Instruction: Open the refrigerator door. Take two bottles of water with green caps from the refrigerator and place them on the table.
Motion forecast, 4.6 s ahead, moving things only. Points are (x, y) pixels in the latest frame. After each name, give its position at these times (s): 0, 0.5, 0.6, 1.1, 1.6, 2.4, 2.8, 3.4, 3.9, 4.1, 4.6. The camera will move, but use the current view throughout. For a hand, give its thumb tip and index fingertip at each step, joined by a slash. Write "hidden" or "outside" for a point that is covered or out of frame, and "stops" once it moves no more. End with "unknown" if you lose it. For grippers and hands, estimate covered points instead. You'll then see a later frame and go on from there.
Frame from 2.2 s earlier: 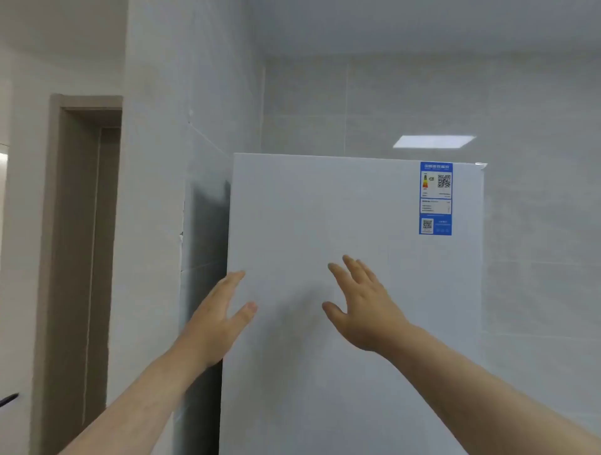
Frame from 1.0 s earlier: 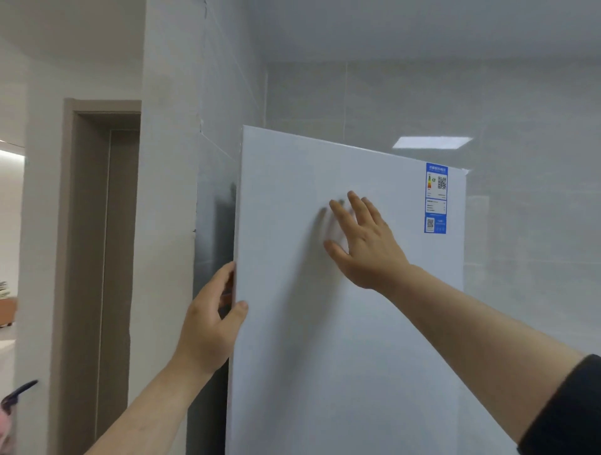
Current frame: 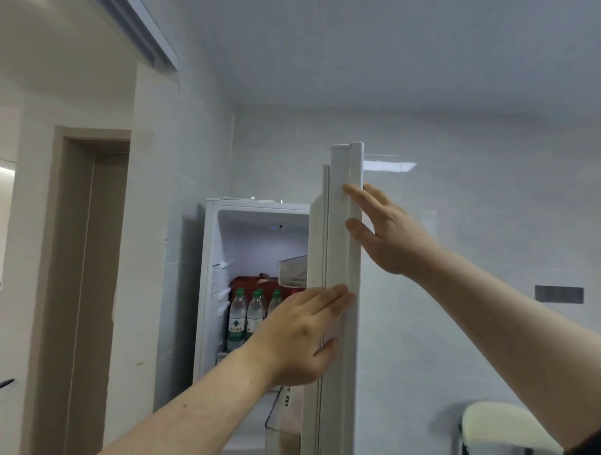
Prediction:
white refrigerator door: (333, 319) (397, 323) (406, 323) (417, 325) (421, 327) (451, 319) stops
green-capped water bottle: (238, 321) (238, 321) (238, 321) (238, 321) (238, 321) (238, 321) (238, 321) (239, 318) (238, 318) (239, 312) (277, 300)
green-capped water bottle: (254, 317) (254, 317) (254, 317) (254, 317) (254, 317) (254, 317) (254, 317) (254, 317) (254, 317) (258, 312) (299, 303)
left hand: (335, 338)/(348, 293) (282, 269)/(277, 232) (271, 266)/(265, 231) (268, 263)/(261, 231) (290, 257)/(285, 227) (255, 256)/(247, 232) (235, 267)/(228, 254) (247, 301)/(246, 295) (247, 310)/(241, 305) (247, 309)/(240, 299) (283, 300)/(284, 281)
right hand: (350, 219)/(346, 183) (451, 229)/(464, 193) (459, 230)/(481, 197) (471, 232)/(515, 201) (468, 232)/(519, 201) (295, 258)/(306, 235) (260, 272)/(271, 260) (253, 299)/(258, 292) (248, 315)/(254, 303) (254, 312)/(259, 297) (294, 295)/(301, 275)

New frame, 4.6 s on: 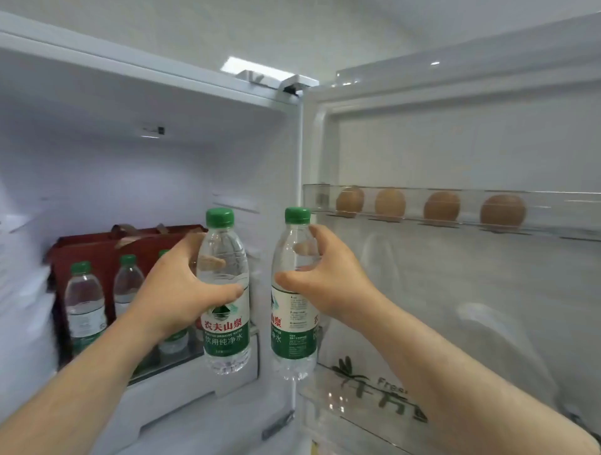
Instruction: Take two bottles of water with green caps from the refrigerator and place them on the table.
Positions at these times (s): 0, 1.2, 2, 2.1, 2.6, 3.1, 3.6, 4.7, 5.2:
green-capped water bottle: (224, 291) hidden outside outside outside outside stops
green-capped water bottle: (295, 293) hidden outside outside outside outside stops

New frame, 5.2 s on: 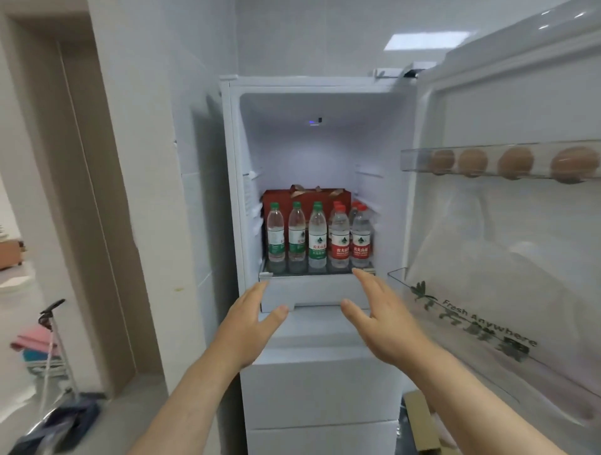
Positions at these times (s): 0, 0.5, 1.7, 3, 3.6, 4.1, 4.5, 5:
green-capped water bottle: (275, 235) (275, 235) (280, 231) (360, 301) outside hidden hidden hidden
green-capped water bottle: (317, 237) (317, 237) (314, 236) (413, 320) hidden hidden hidden hidden
left hand: (284, 303)/(266, 275) (297, 235)/(289, 224) (292, 230)/(279, 225) (370, 321)/(365, 287) unknown
right hand: (343, 298)/(353, 263) (306, 235)/(318, 220) (305, 238)/(317, 228) (393, 328)/(418, 298) unknown

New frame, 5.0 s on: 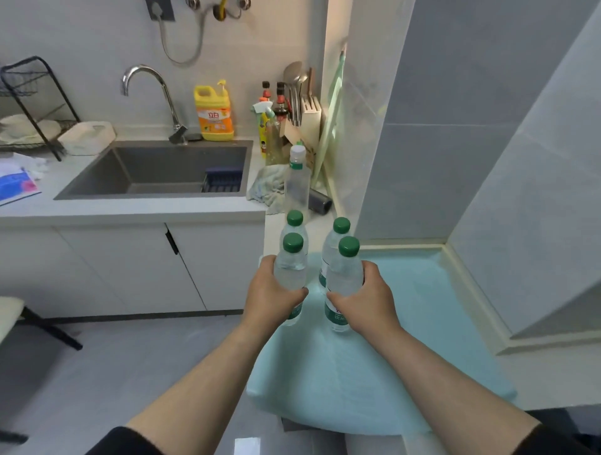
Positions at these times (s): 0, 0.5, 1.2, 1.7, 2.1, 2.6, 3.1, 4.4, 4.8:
green-capped water bottle: (291, 279) (299, 275) (298, 299) stops
left hand: (307, 290)/(287, 265) (315, 292)/(295, 262) (270, 278)/(251, 241) outside unknown
right hand: (328, 292)/(349, 270) (326, 301)/(347, 271) (303, 269)/(323, 231) outside/(4, 401) unknown

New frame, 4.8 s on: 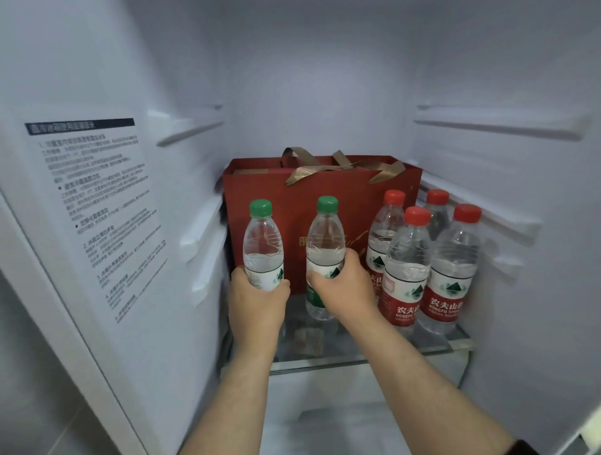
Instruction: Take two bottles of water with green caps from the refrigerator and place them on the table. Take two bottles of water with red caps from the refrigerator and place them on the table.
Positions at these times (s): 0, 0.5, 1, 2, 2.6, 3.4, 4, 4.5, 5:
green-capped water bottle: (264, 263) (274, 291) (336, 424) hidden hidden hidden hidden hidden hidden
green-capped water bottle: (325, 259) (354, 289) outside hidden hidden hidden hidden hidden hidden
left hand: (286, 280)/(261, 269) (303, 318)/(277, 303) outside/(344, 448) unknown
right hand: (307, 272)/(328, 255) (338, 313)/(357, 288) outside unknown

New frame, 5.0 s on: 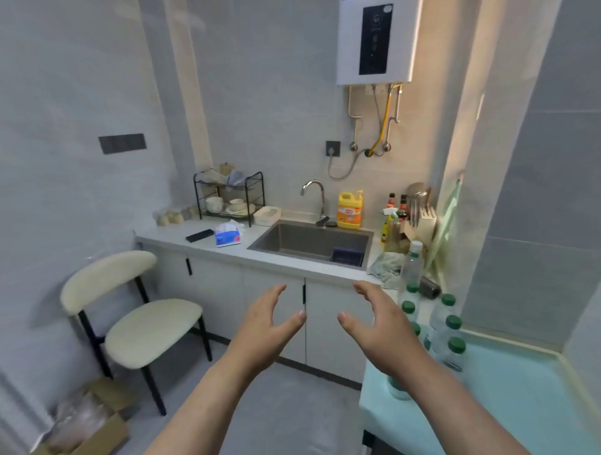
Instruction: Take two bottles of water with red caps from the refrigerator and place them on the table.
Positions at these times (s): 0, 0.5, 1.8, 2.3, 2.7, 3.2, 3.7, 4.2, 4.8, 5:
left hand: (302, 312)/(284, 277) outside unknown
right hand: (338, 313)/(351, 280) outside unknown

